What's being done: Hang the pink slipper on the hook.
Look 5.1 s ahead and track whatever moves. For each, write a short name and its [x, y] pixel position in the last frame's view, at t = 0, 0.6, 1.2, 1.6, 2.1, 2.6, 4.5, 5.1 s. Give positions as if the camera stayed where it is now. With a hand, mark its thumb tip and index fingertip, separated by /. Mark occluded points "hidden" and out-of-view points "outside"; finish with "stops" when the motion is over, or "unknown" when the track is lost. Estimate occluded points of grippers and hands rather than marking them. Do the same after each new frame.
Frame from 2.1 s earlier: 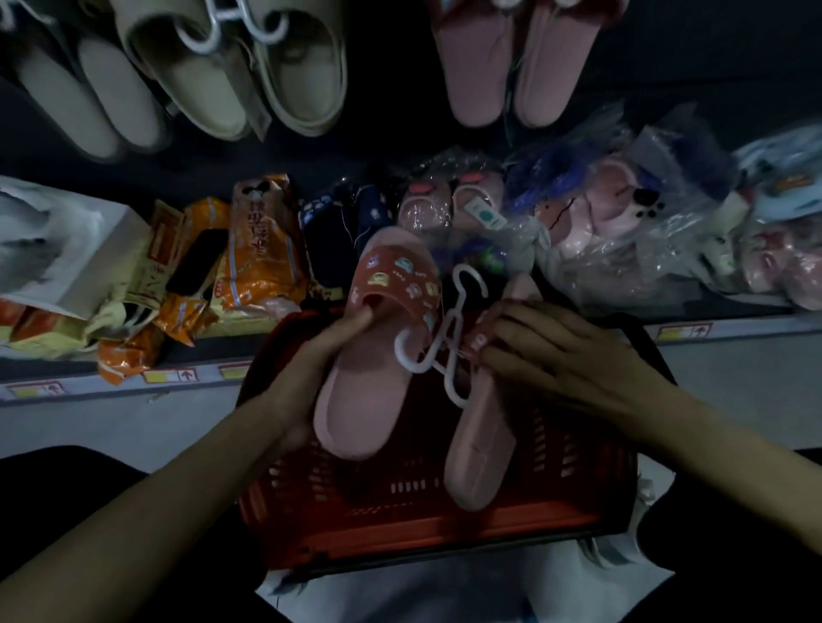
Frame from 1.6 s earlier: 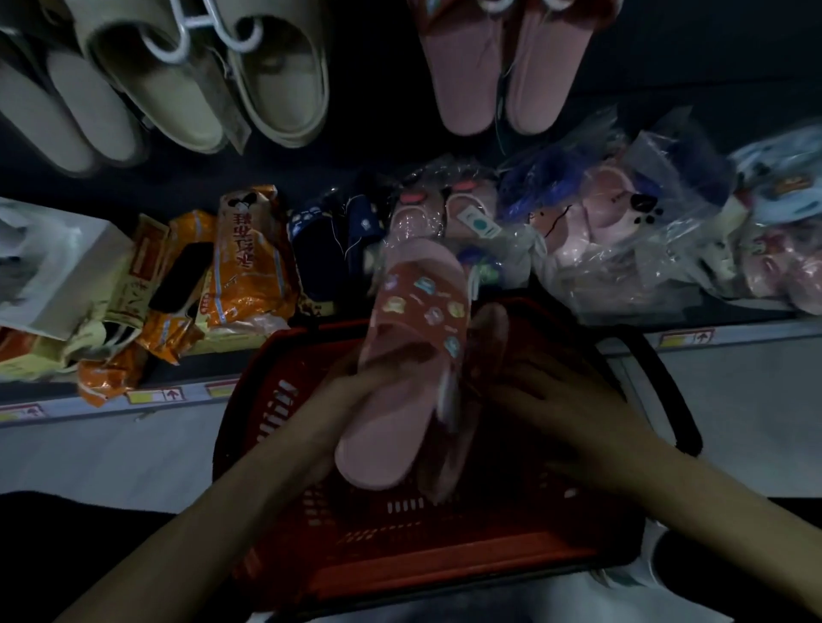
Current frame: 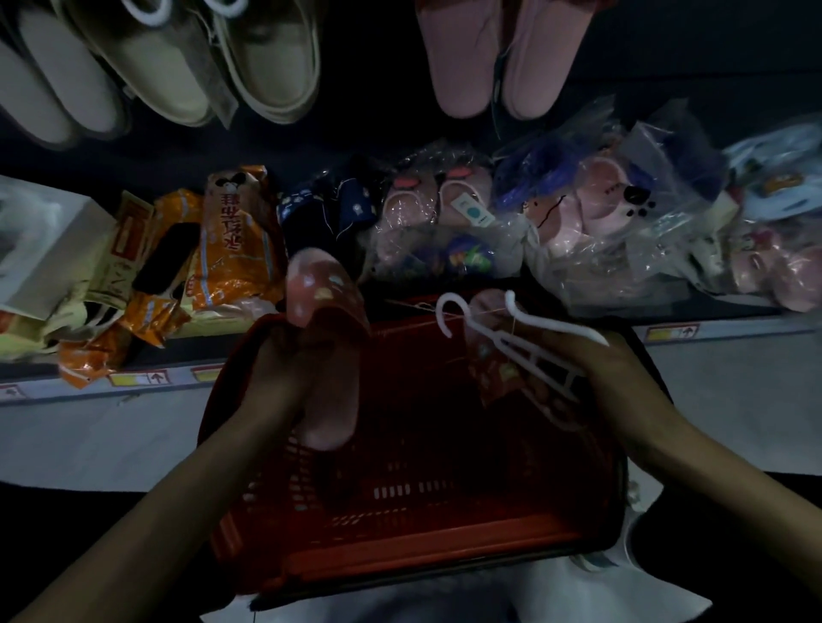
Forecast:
pink slipper with cartoon-print strap: [326, 347] [386, 462] stops
pink slipper with cartoon-print strap and white tag: [507, 360] [508, 447] [488, 467] [494, 446] [485, 445] [459, 424] hidden [424, 364]
white plastic slipper hanger: [524, 349] [507, 393] [490, 399] [519, 388] [510, 394] [495, 369] hidden [538, 238]
left hand: [317, 345]/[306, 338] [422, 362]/[420, 345] [425, 353]/[436, 355] [411, 373]/[410, 378] [432, 396]/[442, 401] [434, 381]/[440, 389] unknown
right hand: [535, 310]/[506, 330] [527, 362]/[512, 392] [533, 356]/[504, 367] [549, 344]/[537, 362] [530, 365]/[509, 373] [514, 359]/[497, 365] unknown

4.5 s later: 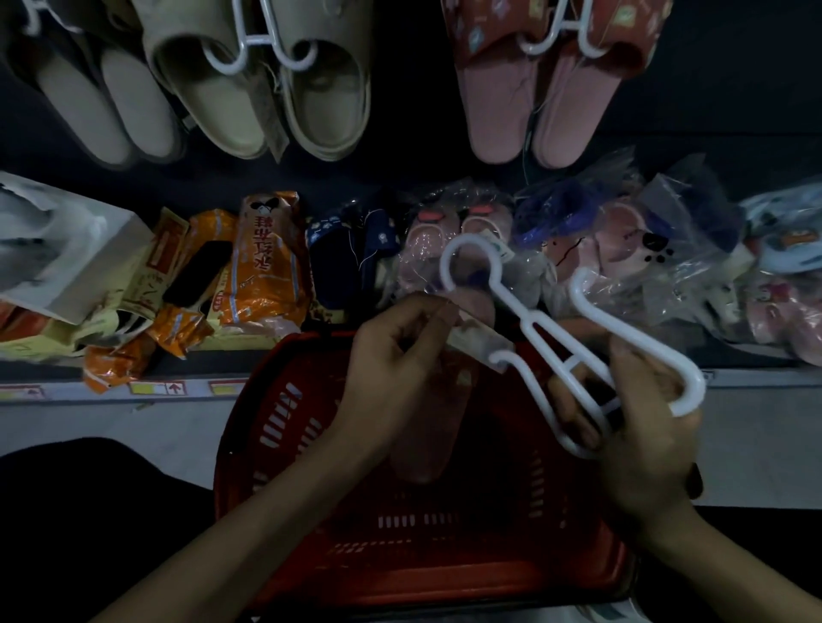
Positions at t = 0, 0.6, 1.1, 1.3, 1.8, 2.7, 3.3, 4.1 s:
pink slipper with cartoon-print strap and white tag: hidden [454, 397] [434, 406] [446, 397] [496, 300] [406, 320] [392, 291] [431, 307]
white plastic slipper hanger: hidden [567, 283] [530, 299] [526, 291] [595, 197] [535, 262] [468, 317] [489, 244]

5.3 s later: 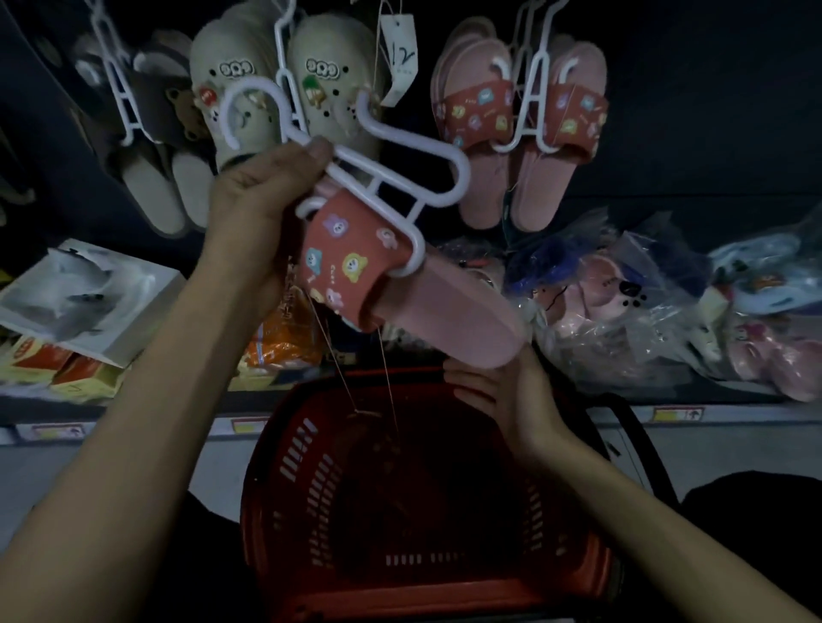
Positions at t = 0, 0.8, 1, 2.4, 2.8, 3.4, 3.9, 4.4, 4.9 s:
pink slipper with cartoon-print strap: [392, 469] [377, 448] [375, 444] [488, 341] [469, 347] [460, 353] [456, 387] [502, 341] [543, 309]
pink slipper with cartoon-print strap and white tag: [405, 283] [448, 163] [452, 131] [392, 429] [388, 411] [394, 390] [407, 398] [433, 378] [458, 319]
white plastic slipper hanger: [366, 180] outside outside [432, 367] [412, 346] [427, 339] [442, 348] [467, 336] [521, 284]
left hand: [326, 163]/[338, 176] outside outside [428, 352]/[428, 358] [404, 331]/[411, 328] [431, 340]/[429, 334] [448, 351]/[452, 340] [451, 344]/[453, 300] [476, 346]/[427, 245]

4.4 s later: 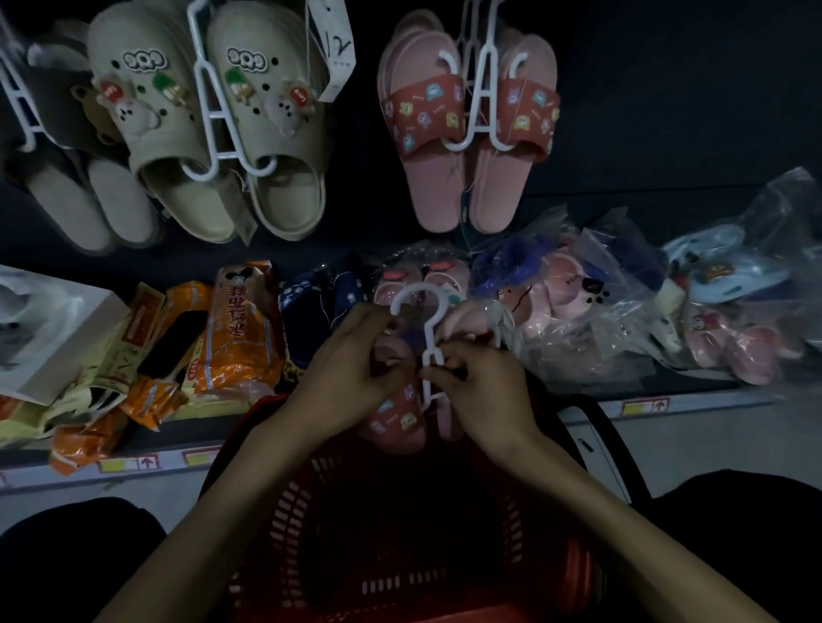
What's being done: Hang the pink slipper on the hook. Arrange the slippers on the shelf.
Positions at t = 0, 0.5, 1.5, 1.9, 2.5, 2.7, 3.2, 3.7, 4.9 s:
pink slipper with cartoon-print strap: [465, 353] [502, 319] [544, 180] [536, 149] [524, 168] [530, 161] [540, 149] stops
pink slipper with cartoon-print strap and white tag: [396, 396] [417, 332] [465, 156] [448, 123] [434, 147] [439, 150] stops
white plastic slipper hanger: [429, 349] [482, 291] [546, 72] [522, 39] [501, 64] [507, 56] [510, 65] stops
left hand: [412, 359]/[412, 310] [438, 360]/[379, 253] [497, 128]/[436, 45] [467, 96]/[427, 5] [458, 120]/[399, 51] [460, 128]/[400, 66] [433, 175]/[385, 88] [275, 346]/[221, 247] [60, 242]/[46, 247]
right hand: [425, 367]/[426, 366] [474, 299]/[468, 300] [534, 71]/[545, 112] [514, 31]/[540, 66] [490, 63]/[498, 99] [498, 76]/[503, 100] [481, 160]/[501, 85] [337, 355]/[364, 238] [100, 232]/[168, 212]

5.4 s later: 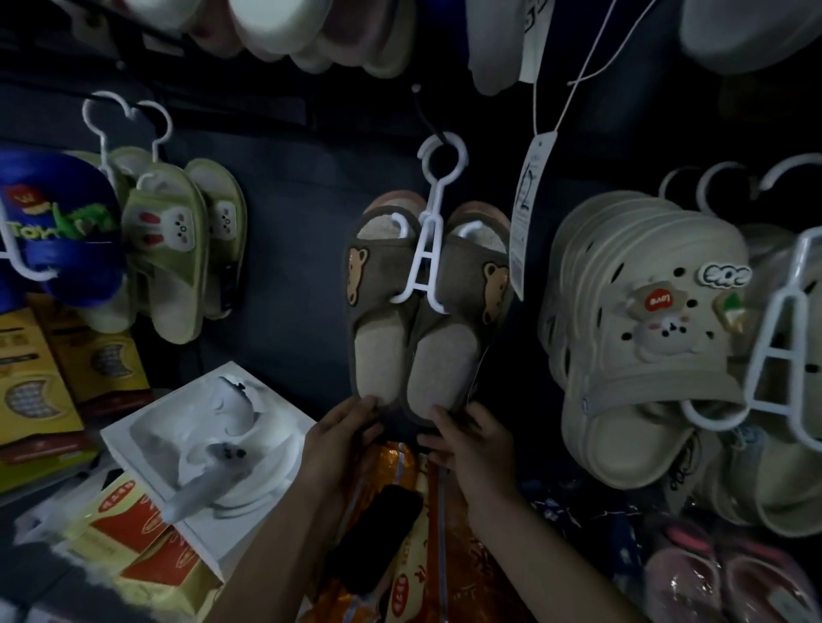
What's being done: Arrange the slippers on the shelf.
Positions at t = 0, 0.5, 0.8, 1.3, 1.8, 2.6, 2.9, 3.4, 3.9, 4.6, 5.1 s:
pair of brown bear slippers on a hanger: [428, 308] [423, 315] [421, 318] [420, 327] [411, 338] [431, 326] stops
pair of beige clogs with charms on a hanger: [726, 366] [726, 366] [726, 366] [726, 366] [726, 366] [726, 366] [726, 366] [726, 366] [701, 355] [719, 385] [742, 368]
left hand: [375, 407]/[386, 409] [375, 412]/[384, 411] [373, 416]/[384, 420] [371, 428]/[383, 434] [361, 441]/[379, 437] [404, 507]/[410, 506] [500, 528]/[497, 518] [770, 372]/[657, 358] [808, 230]/[708, 171] [729, 248]/[728, 241] [740, 186]/[744, 210]
right hand: [432, 413]/[434, 414] [437, 417]/[442, 414] [437, 423]/[445, 422] [438, 436]/[436, 433] [430, 457]/[428, 456] [459, 505]/[491, 468] [547, 529]/[570, 461] outside outside outside outside

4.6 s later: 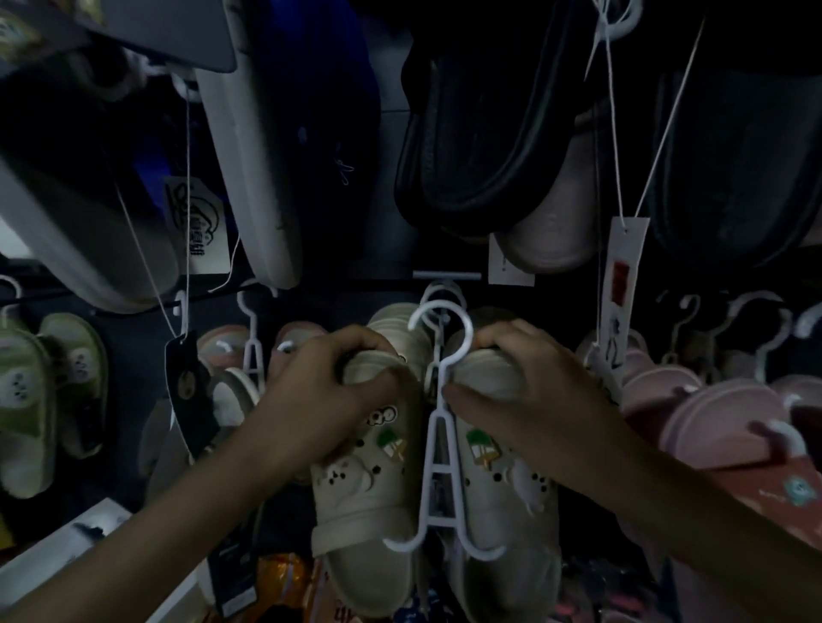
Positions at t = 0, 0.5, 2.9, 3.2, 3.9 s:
pair of beige clogs with charms on a hanger: [441, 475] [447, 460] stops
left hand: [394, 373]/[399, 365] [380, 331]/[397, 344] [396, 319]/[386, 311] [378, 311]/[370, 286] outside/[647, 544]
right hand: [445, 390]/[456, 366] [478, 323]/[452, 336] unknown

